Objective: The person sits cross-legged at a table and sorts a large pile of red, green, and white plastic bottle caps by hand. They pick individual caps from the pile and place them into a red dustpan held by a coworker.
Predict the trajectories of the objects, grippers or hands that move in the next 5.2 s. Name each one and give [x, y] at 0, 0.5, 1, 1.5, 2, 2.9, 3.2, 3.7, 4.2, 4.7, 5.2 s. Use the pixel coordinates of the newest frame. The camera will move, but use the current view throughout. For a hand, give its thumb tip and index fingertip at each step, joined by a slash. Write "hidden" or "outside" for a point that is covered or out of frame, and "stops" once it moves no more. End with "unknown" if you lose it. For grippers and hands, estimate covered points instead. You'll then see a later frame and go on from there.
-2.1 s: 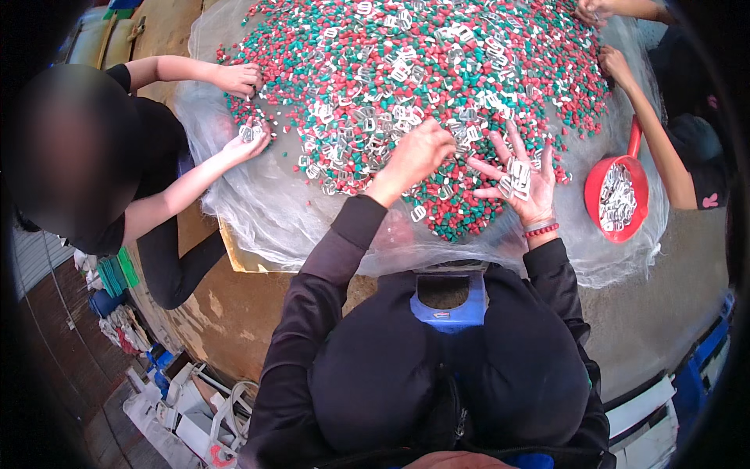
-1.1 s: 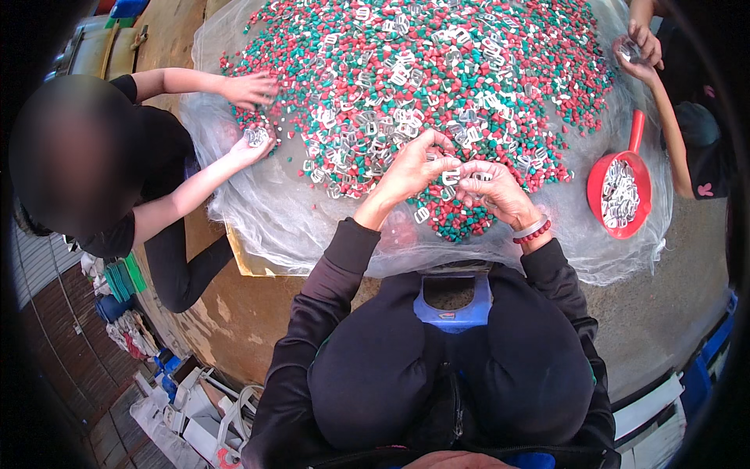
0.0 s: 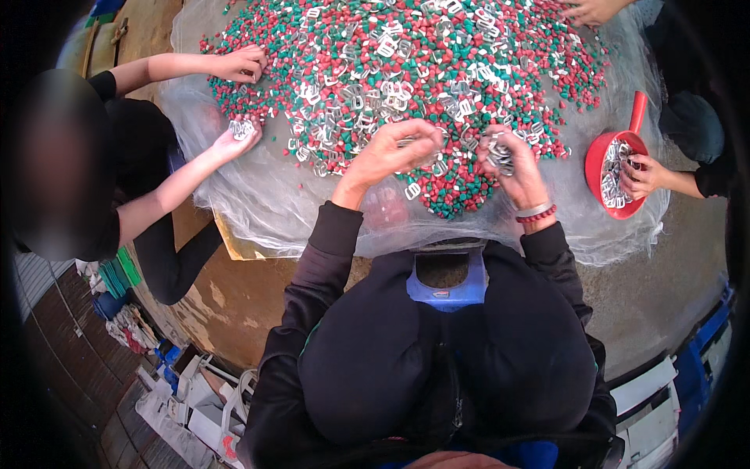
handful of silver metal buckles: [500, 154] [504, 159] [508, 164] [470, 132] [503, 184] [510, 186] [566, 169] hidden hidden hidden hidden
handful of silver metal buckles: hidden hidden [399, 135] [402, 111] hidden hidden hidden hidden hidden hidden hidden
left hand: [431, 144]/[434, 147] [441, 169]/[442, 158] [404, 118]/[420, 108] [425, 115]/[423, 121] [407, 195]/[407, 189] [477, 178]/[476, 162] [581, 226]/[612, 189] [452, 123]/[460, 115] [458, 138]/[461, 125] [432, 135]/[430, 133] [406, 130]/[385, 135]
right hand: [499, 131]/[486, 129] [469, 148]/[470, 136] [506, 144]/[503, 146] [462, 137]/[468, 134] [506, 169]/[492, 165] [547, 153]/[502, 143] [588, 151]/[582, 143] [657, 172]/[646, 159] [553, 137]/[544, 124] [455, 140]/[460, 129] [491, 128]/[492, 119]

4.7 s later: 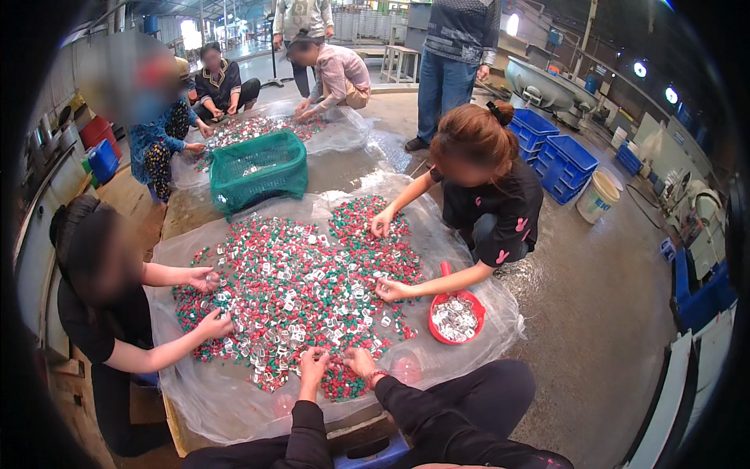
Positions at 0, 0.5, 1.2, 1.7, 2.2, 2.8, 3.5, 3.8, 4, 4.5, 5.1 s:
handful of silver metal buckles: hidden hidden hidden hidden hidden [377, 341] [371, 350] [369, 354] [368, 357] [373, 349] [365, 351]
left hand: [325, 356]/[325, 356] [309, 357]/[298, 365] [290, 355]/[298, 350] [329, 365]/[320, 363] [316, 363]/[305, 360] [298, 350]/[302, 353] [289, 344]/[298, 346] [320, 388]/[313, 380] [315, 373]/[309, 373] [322, 365]/[313, 368] [304, 361]/[302, 361]
right hand: [343, 359]/[345, 352] [364, 344]/[364, 339] [372, 349]/[365, 336] [374, 349]/[378, 342] [361, 364]/[366, 354] [385, 331]/[379, 336] [353, 363]/[361, 360] [353, 356]/[362, 364] [362, 344]/[362, 349] [370, 329]/[366, 339] [329, 361]/[329, 357]

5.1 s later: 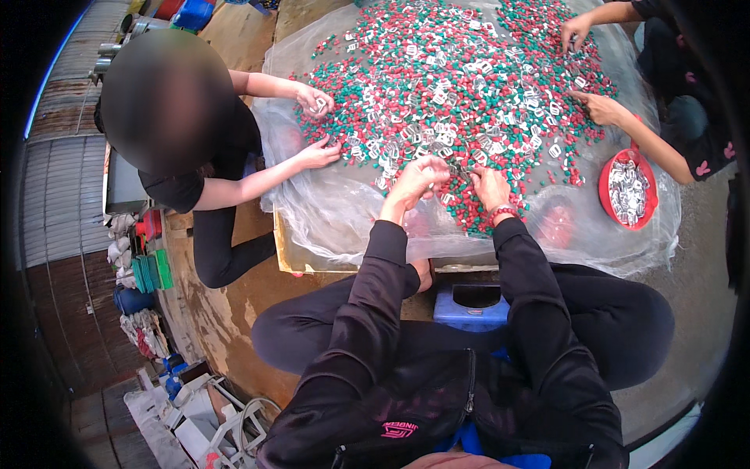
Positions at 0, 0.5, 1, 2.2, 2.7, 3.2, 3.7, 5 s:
handful of silver metal buckles: [522, 182] [513, 180] [527, 184] [498, 195] [502, 180] [634, 197] hidden hidden
left hand: [446, 173]/[443, 172] [460, 173]/[450, 185] [453, 175]/[447, 165] [465, 168]/[463, 166] [488, 152]/[486, 146] [466, 166]/[467, 154] [438, 142]/[436, 127] [444, 204]/[436, 193]
right hand: [474, 176]/[475, 171] [514, 162]/[512, 166] [532, 156]/[522, 154] [500, 167]/[486, 169] [515, 164]/[505, 162] [654, 178]/[643, 173] [482, 160]/[488, 138] [501, 194]/[506, 180]

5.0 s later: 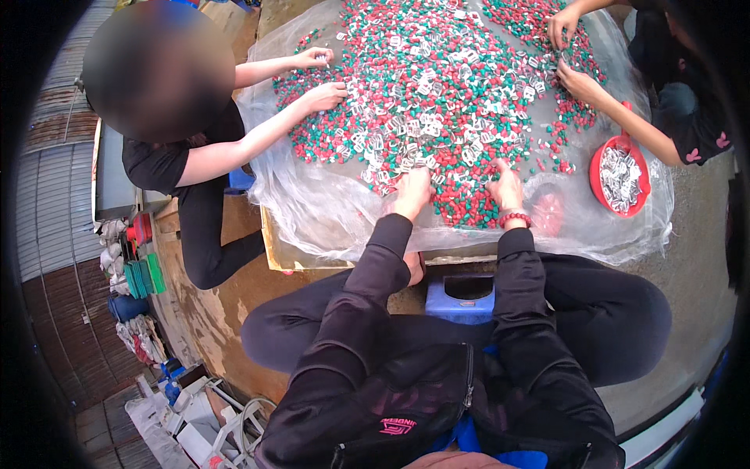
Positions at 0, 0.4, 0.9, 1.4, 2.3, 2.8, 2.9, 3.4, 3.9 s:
handful of silver metal buckles: hidden hidden [518, 172] [484, 172] [481, 167] [511, 169] [524, 171] hidden hidden
left hand: [432, 192]/[424, 182] [445, 165]/[431, 165] [474, 151]/[473, 141] [468, 144]/[468, 139] [467, 158]/[471, 154] [443, 123]/[455, 129] [437, 118]/[445, 140] [453, 145]/[455, 151] [463, 175]/[462, 162]
right hand: [490, 180]/[495, 167] [487, 161]/[488, 164] [527, 152]/[512, 151] [488, 153]/[474, 148] [489, 162]/[484, 156] [512, 156]/[506, 153] [528, 152]/[524, 154] [485, 140]/[496, 124] [495, 158]/[486, 163]

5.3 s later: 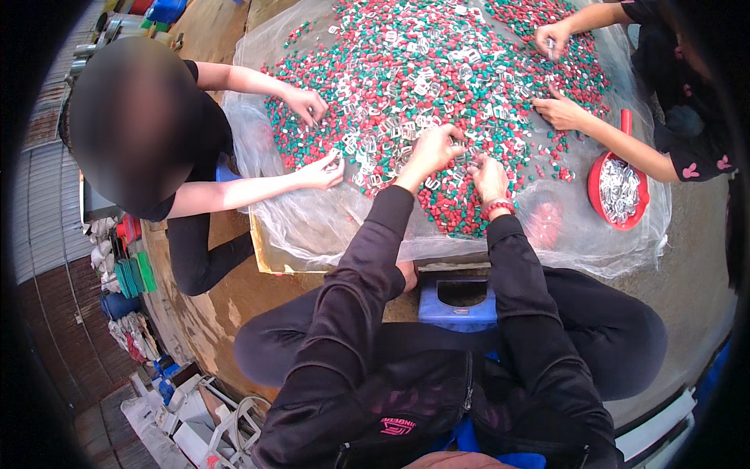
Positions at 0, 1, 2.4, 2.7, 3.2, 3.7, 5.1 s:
left hand: [461, 149]/[458, 139] [430, 173]/[428, 167] [437, 177]/[435, 170] [430, 189]/[431, 178] [446, 158]/[443, 166] [443, 158]/[433, 157] [442, 145]/[440, 139]
right hand: [473, 168]/[478, 160] [459, 170]/[466, 153] [505, 163]/[493, 156] [508, 167]/[497, 157] [515, 181]/[518, 174] [489, 172]/[497, 164] [519, 175]/[505, 153]

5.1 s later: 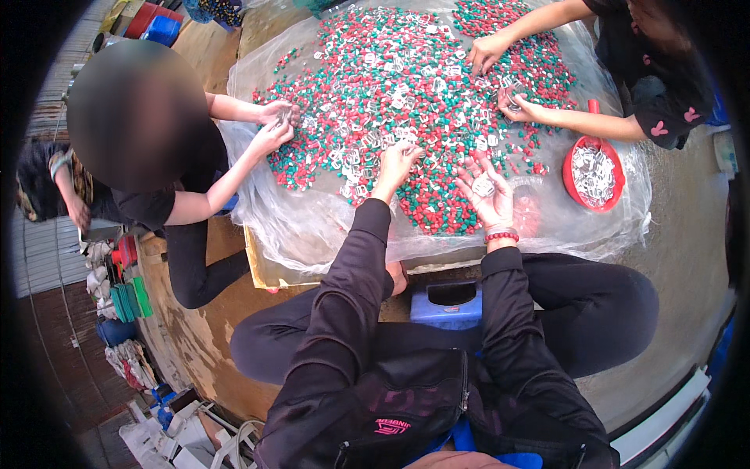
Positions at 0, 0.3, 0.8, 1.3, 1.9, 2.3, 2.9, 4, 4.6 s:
handful of silver metal buckles: [483, 185] [465, 190] [570, 177] hidden hidden hidden hidden hidden hidden
left hand: [420, 153]/[419, 149] [468, 174]/[462, 168] [417, 138]/[416, 130] [401, 182]/[382, 161] [409, 157]/[414, 150] [437, 189]/[430, 174] [419, 168]/[417, 168] [429, 184]/[435, 190] [456, 142]/[464, 147]
right hand: [491, 171]/[477, 153] [479, 163]/[457, 156] [588, 176]/[580, 162] [605, 164]/[625, 166] [459, 175]/[464, 158] [466, 172]/[476, 152] [462, 179]/[465, 163] [500, 172]/[502, 172] [472, 163]/[472, 162]

